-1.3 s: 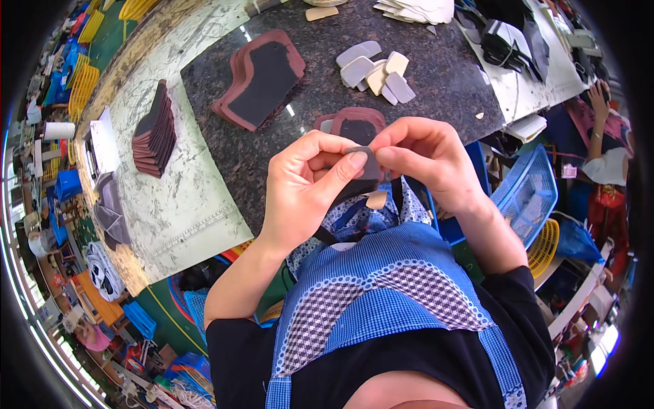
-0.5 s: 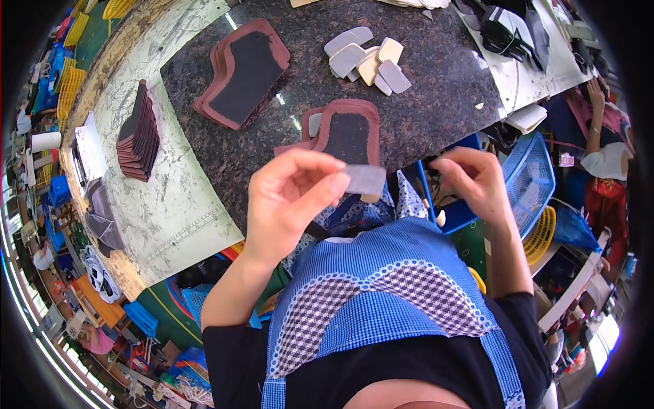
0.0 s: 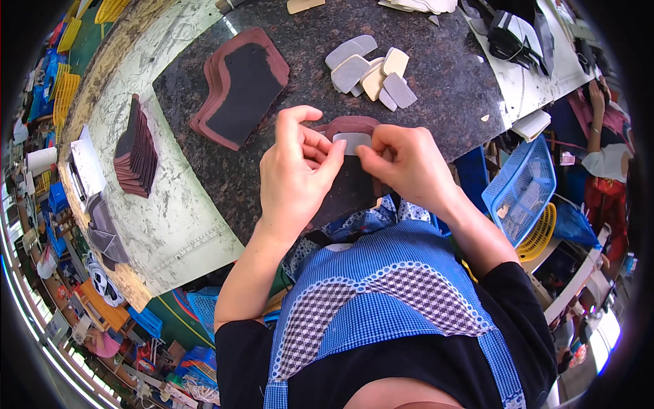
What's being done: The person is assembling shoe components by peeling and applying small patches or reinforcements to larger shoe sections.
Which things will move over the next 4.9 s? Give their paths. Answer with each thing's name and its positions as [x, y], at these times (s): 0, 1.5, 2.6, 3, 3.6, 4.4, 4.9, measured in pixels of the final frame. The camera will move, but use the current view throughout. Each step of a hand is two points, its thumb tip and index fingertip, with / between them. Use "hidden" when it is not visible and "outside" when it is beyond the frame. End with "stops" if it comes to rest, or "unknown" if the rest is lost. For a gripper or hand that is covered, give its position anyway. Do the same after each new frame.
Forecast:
black maroon-edged shoe panel: hidden [247, 88] [247, 88] [247, 88] [257, 73] [342, 185] [342, 185]
small gray adhesive patch: hidden [376, 209] [351, 143] [344, 141] [353, 142] hidden hidden
small gray adhesive patch: hidden [395, 65] [395, 65] [395, 65] [402, 63] [357, 180] [386, 269]
left hand: [340, 145]/[314, 114] [367, 195]/[356, 156] [341, 150]/[321, 125] [319, 131]/[297, 117] [265, 138]/[264, 133] [353, 175]/[340, 137] [358, 266]/[367, 271]
right hand: [363, 152]/[380, 162] [390, 194]/[379, 184] [365, 149]/[371, 163] [369, 130]/[399, 143] [408, 61]/[408, 53] [380, 170]/[371, 164] [447, 170]/[423, 170]

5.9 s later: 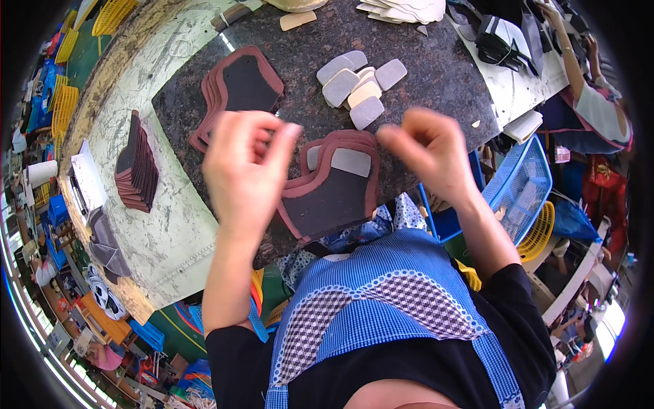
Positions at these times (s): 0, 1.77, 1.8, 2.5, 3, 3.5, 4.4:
black maroon-edged shoe panel: hidden [244, 100] [244, 100] [244, 100] [244, 100] [247, 99] [341, 195]
small gray adhesive patch: [366, 112] [391, 252] [384, 259] [345, 165] [346, 163] [346, 163] hidden
small gray adhesive patch: hidden [375, 91] [375, 91] [375, 91] [373, 87] [399, 75] [380, 220]
tan backing paper: hidden [423, 192] [445, 174] hidden hidden hidden hidden
left hand: [299, 132]/[279, 118] [373, 262]/[389, 272] [365, 265]/[380, 276] [332, 168]/[303, 141] [260, 125]/[241, 103] [233, 116]/[231, 109] [364, 201]/[362, 189]
right hand: [379, 141]/[402, 144] [444, 188]/[429, 168] [458, 182]/[445, 171] [358, 170]/[367, 184] [386, 103]/[395, 96] [401, 84]/[397, 80] [393, 201]/[382, 196]

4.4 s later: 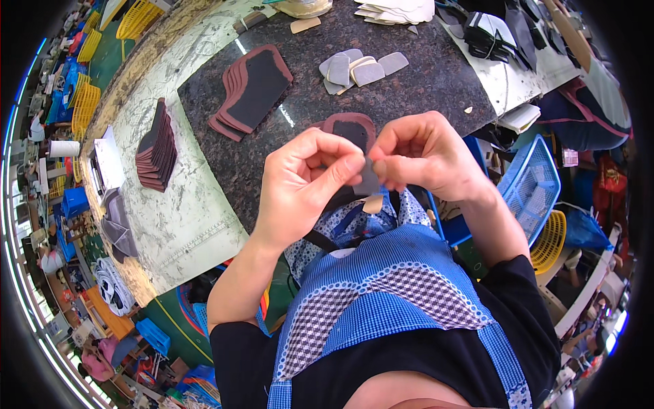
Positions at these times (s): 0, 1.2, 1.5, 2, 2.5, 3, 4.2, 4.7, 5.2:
black maroon-edged shoe panel: [259, 89] [259, 89] [259, 89] [336, 151] [335, 167] [335, 167] [335, 167] hidden hidden
black maroon-edged shoe panel: hidden hidden hidden [255, 86] [255, 86] [255, 86] [255, 86] [352, 159] [349, 185]
small gray adhesive patch: [368, 177] [348, 135] [347, 136] hidden hidden hidden hidden hidden hidden
small gray adhesive patch: [368, 73] [368, 73] [368, 73] [373, 70] [358, 161] [387, 239] [349, 143] hidden hidden
small gray adhesive patch: hidden hidden hidden hidden [359, 69] [359, 69] [357, 65] [371, 70] [350, 158]
left hand: [353, 160]/[351, 150] [339, 134]/[316, 109] [269, 107]/[255, 92] [332, 195]/[329, 186] [350, 160]/[347, 147] [364, 245]/[370, 240] [265, 108]/[252, 96] [356, 210]/[352, 187] [347, 158]/[343, 155]
right hand: [379, 160]/[371, 157] [358, 137]/[366, 152] [379, 79]/[391, 78] [388, 70]/[390, 69] [373, 155]/[369, 153] [439, 167]/[429, 168] [375, 73]/[383, 63] [392, 74]/[396, 81] [370, 153]/[363, 152]

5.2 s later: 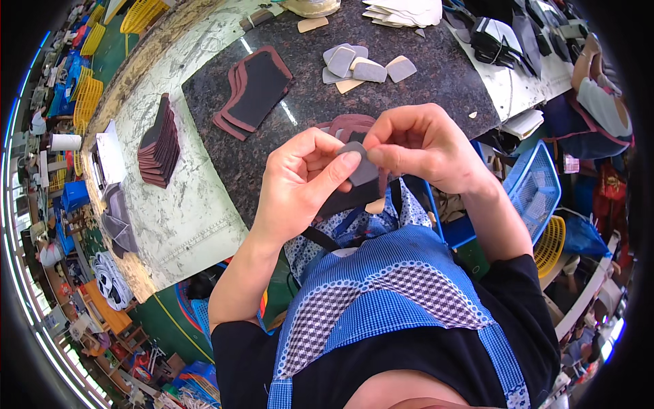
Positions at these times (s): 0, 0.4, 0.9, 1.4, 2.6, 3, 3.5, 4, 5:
black maroon-edged shoe panel: hidden hidden hidden hidden [254, 94] [254, 94] [254, 94] [254, 94] [356, 164]
small gray adhesive patch: [359, 164] [390, 197] [372, 148] [360, 125] hidden hidden hidden hidden hidden
small gray adhesive patch: [370, 72] [370, 72] [370, 72] [370, 72] [362, 154] [385, 214] [367, 162] [356, 133] [352, 127]
left hand: [353, 161]/[348, 158] [372, 217]/[385, 194] [357, 161]/[351, 149] [343, 141]/[331, 132] [358, 160]/[357, 144] [374, 215]/[382, 167] [351, 170]/[346, 157] [346, 138]/[329, 111] [364, 201]/[352, 184]
right hand: [375, 157]/[368, 156] [412, 187]/[405, 199] [383, 165]/[388, 181] [374, 146]/[392, 159] [378, 148]/[376, 148] [393, 206]/[390, 223] [407, 168]/[407, 182] [365, 140]/[383, 159] [393, 53]/[389, 67]

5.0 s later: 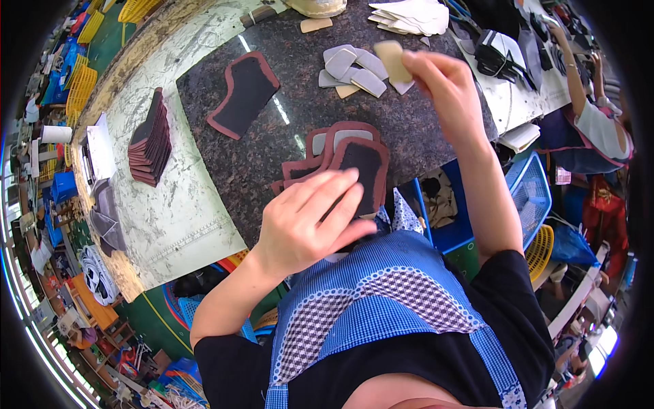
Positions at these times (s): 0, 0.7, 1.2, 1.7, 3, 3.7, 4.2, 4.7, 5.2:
stack of patched shoe panels: hidden [367, 142] [367, 142] [367, 142] [267, 215] [180, 221] stops
black maroon-edged shoe panel: [245, 95] [245, 95] [245, 95] [245, 95] [245, 95] [289, 155] [316, 171] [179, 231] [179, 231]
small gray adhesive patch: [392, 61] [380, 232] [370, 200] [362, 157] [276, 201] [166, 204] stops
small gray adhesive patch: [405, 84] [405, 84] [405, 84] [405, 84] [405, 84] [405, 84] [410, 73] [381, 90] [357, 180]
small tan-backed adhesive patch: hidden hidden hidden hidden hidden hidden [406, 77] [346, 119] [346, 119]
left hand: [364, 212]/[353, 196] [374, 217]/[381, 172] [348, 199]/[345, 182] [354, 155]/[331, 123] [288, 221]/[253, 165] [288, 179]/[277, 138] [313, 193]/[300, 165] [356, 113]/[334, 87] [350, 176]/[340, 140]
right hand: [404, 62]/[397, 76] [389, 211]/[383, 220] [415, 201]/[419, 211] [375, 161]/[383, 179] [289, 198]/[272, 146] [298, 143]/[308, 137] [418, 74]/[421, 73] [396, 97]/[394, 112] [368, 167]/[363, 168]

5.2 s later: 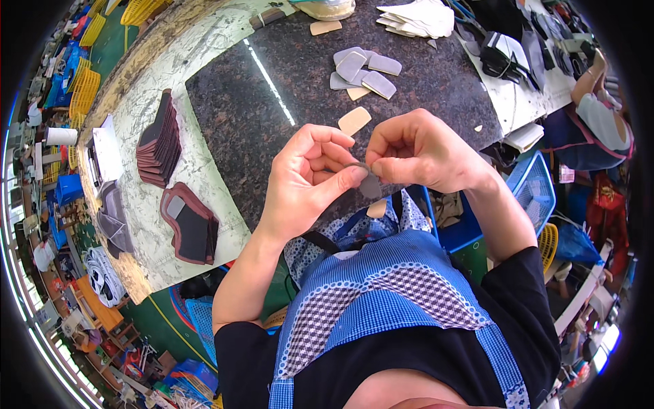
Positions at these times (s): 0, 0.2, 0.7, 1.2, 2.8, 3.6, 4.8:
tall stack of black maroon-edged shoe panels: [158, 144] [158, 144] [158, 144] [158, 144] [159, 163] [252, 95] [258, 103]
small gray adhesive patch: [367, 180] [379, 204] [339, 189] [331, 149] [185, 216] stops
left hand: [360, 176]/[349, 141] [367, 197]/[368, 171] [319, 193]/[317, 183] [316, 152]/[307, 140] [156, 161]/[151, 156] [266, 115]/[261, 103] [350, 220]/[349, 175]
right hand: [377, 167]/[373, 168] [381, 185]/[372, 195] [390, 175]/[395, 185] [338, 149]/[356, 160] [171, 148]/[173, 118] [356, 90]/[353, 79] [365, 209]/[365, 215]

